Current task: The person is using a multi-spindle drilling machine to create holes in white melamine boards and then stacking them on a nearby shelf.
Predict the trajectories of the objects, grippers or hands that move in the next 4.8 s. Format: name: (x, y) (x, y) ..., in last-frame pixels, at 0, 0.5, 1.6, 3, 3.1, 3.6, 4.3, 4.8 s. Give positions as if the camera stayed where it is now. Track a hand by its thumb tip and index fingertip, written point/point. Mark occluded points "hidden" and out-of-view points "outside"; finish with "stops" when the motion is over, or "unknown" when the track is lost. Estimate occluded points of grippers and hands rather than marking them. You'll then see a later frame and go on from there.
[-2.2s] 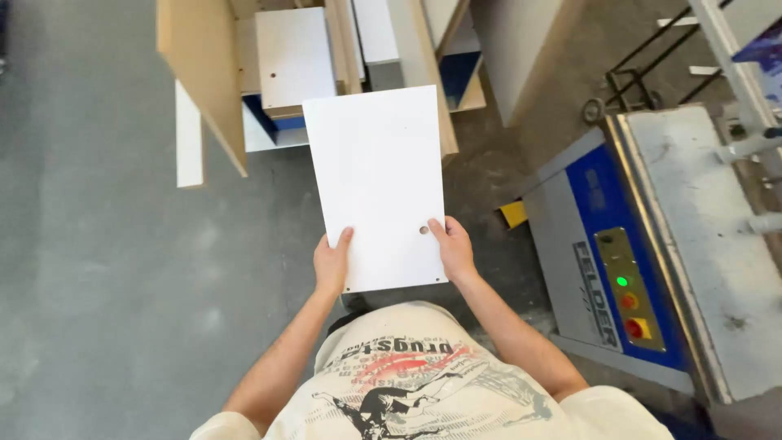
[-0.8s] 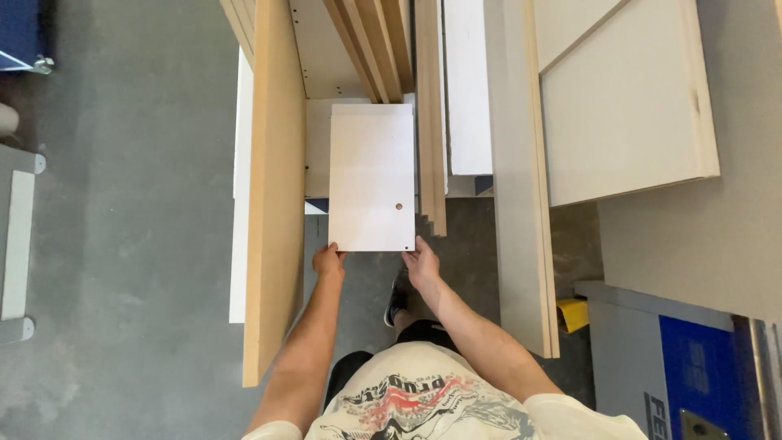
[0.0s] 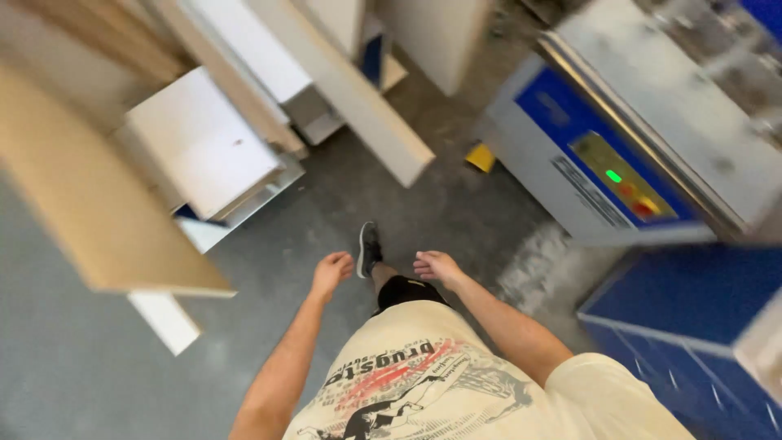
left hand: (350, 255)/(347, 254) (516, 304)/(508, 297) outside (690, 181)/(703, 230) (720, 258)/(725, 232) (762, 163)/(742, 162) (680, 139)/(658, 146) (731, 144)/(732, 114)
right hand: (417, 252)/(418, 256) (651, 373)/(640, 374) outside outside outside outside outside outside

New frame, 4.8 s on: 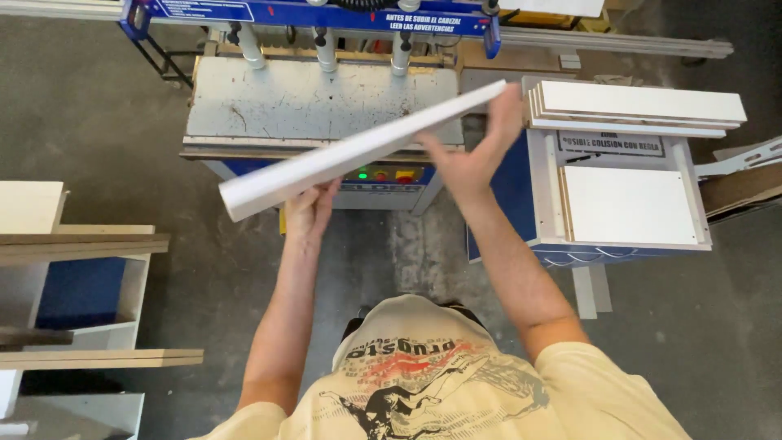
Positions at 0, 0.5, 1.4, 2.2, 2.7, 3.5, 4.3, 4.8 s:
white melamine board: (360, 150) (387, 155) (368, 105) (360, 69) (363, 57) (357, 55) stops
left hand: (320, 183)/(306, 154) (320, 190)/(312, 182) (318, 120)/(300, 134) (313, 102)/(299, 81) (316, 94)/(301, 71) (310, 90)/(292, 63) stops
right hand: (419, 129)/(497, 91) (454, 167)/(457, 173) (417, 106)/(427, 128) (402, 96)/(423, 82) (407, 86)/(424, 72) (403, 96)/(420, 79) (404, 100)/(420, 86) (404, 101)/(419, 86)

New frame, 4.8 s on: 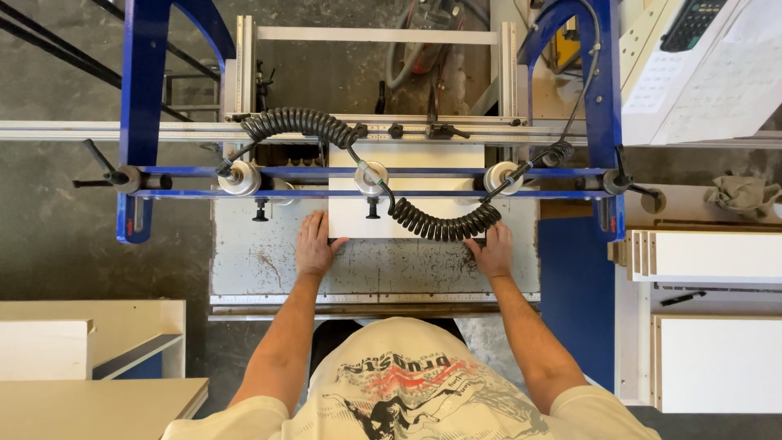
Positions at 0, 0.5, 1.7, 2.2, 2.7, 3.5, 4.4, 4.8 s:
white melamine board: (407, 189) (407, 190) (408, 190) (408, 191) (410, 203) (409, 278) outside outside
left hand: (350, 238)/(326, 212) (350, 239)/(326, 213) (349, 238)/(326, 212) (350, 237)/(326, 211) (353, 233)/(327, 212) (348, 274)/(329, 271) outside outside
right hand: (465, 238)/(484, 221) (465, 238)/(485, 221) (464, 239)/(486, 221) (463, 239)/(485, 219) (458, 241)/(485, 221) (473, 281)/(484, 280) outside outside

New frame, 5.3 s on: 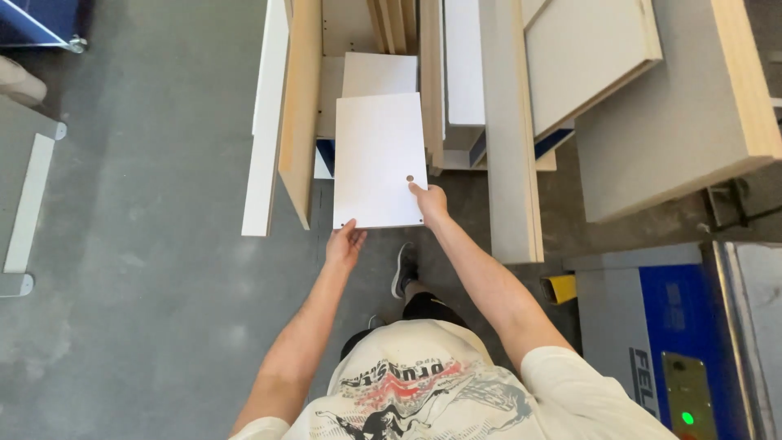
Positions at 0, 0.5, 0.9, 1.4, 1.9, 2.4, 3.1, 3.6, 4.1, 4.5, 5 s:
white melamine board: (380, 160) (380, 114) (378, 110) (367, 113) (367, 113) hidden hidden hidden hidden hidden hidden
left hand: (355, 219)/(346, 223) (351, 167)/(347, 175) (351, 170)/(345, 178) (372, 187)/(359, 190) (452, 347)/(446, 340) outside outside outside outside outside outside/(775, 422)
right hand: (403, 184)/(413, 191) (408, 146)/(410, 161) (406, 162)/(411, 173) (410, 206)/(412, 209) (495, 418)/(490, 416) outside outside outside outside outside outside

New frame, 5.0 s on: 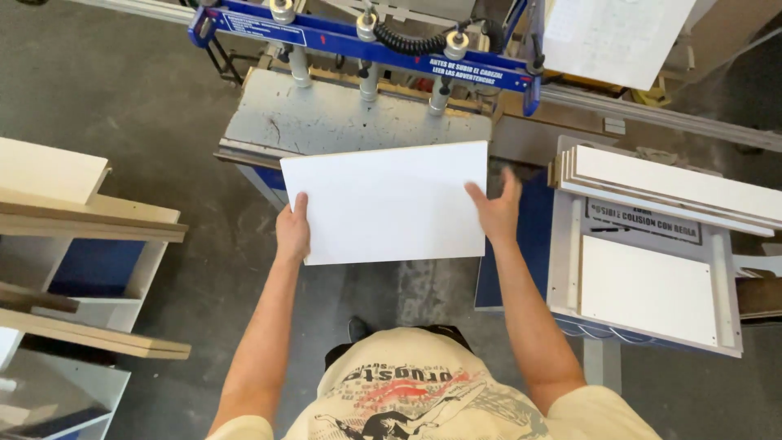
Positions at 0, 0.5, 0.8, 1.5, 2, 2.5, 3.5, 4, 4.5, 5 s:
white melamine board: (389, 203) (383, 140) (382, 108) (364, 132) (381, 140) (383, 123) (397, 92) (396, 85) stops
left hand: (305, 191)/(315, 207) (304, 129)/(299, 111) (297, 94)/(292, 69) (290, 114)/(286, 116) (333, 128)/(320, 123) (333, 152)/(320, 127) (349, 118)/(339, 93) (348, 113)/(331, 87) stops
right hand: (467, 186)/(506, 171) (460, 147)/(463, 128) (469, 108)/(470, 86) (438, 151)/(445, 160) (428, 150)/(443, 156) (416, 162)/(442, 147) (433, 134)/(456, 120) (432, 135)/(455, 120) (431, 140)/(452, 127) (436, 143)/(448, 129)

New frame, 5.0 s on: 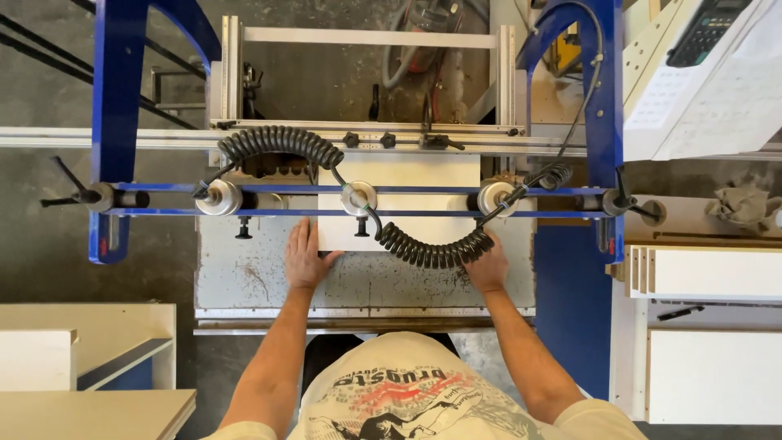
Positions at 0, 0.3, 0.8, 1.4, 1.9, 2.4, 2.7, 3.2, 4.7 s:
white melamine board: (398, 202) (399, 202) (398, 201) (399, 201) (399, 201) (399, 201) (398, 202) (399, 203) (403, 339)
left hand: (346, 252)/(315, 221) (345, 252)/(314, 223) (344, 251)/(313, 222) (345, 251)/(315, 222) (345, 251)/(315, 222) (345, 251)/(315, 223) (344, 252)/(314, 223) (346, 253)/(317, 225) (329, 339)/(315, 339)
right hand: (461, 250)/(475, 235) (465, 245)/(472, 243) (468, 250)/(474, 256) (472, 251)/(476, 260) (471, 253)/(475, 262) (471, 251)/(476, 258) (464, 243)/(473, 244) (459, 251)/(482, 229) (496, 343)/(497, 332)

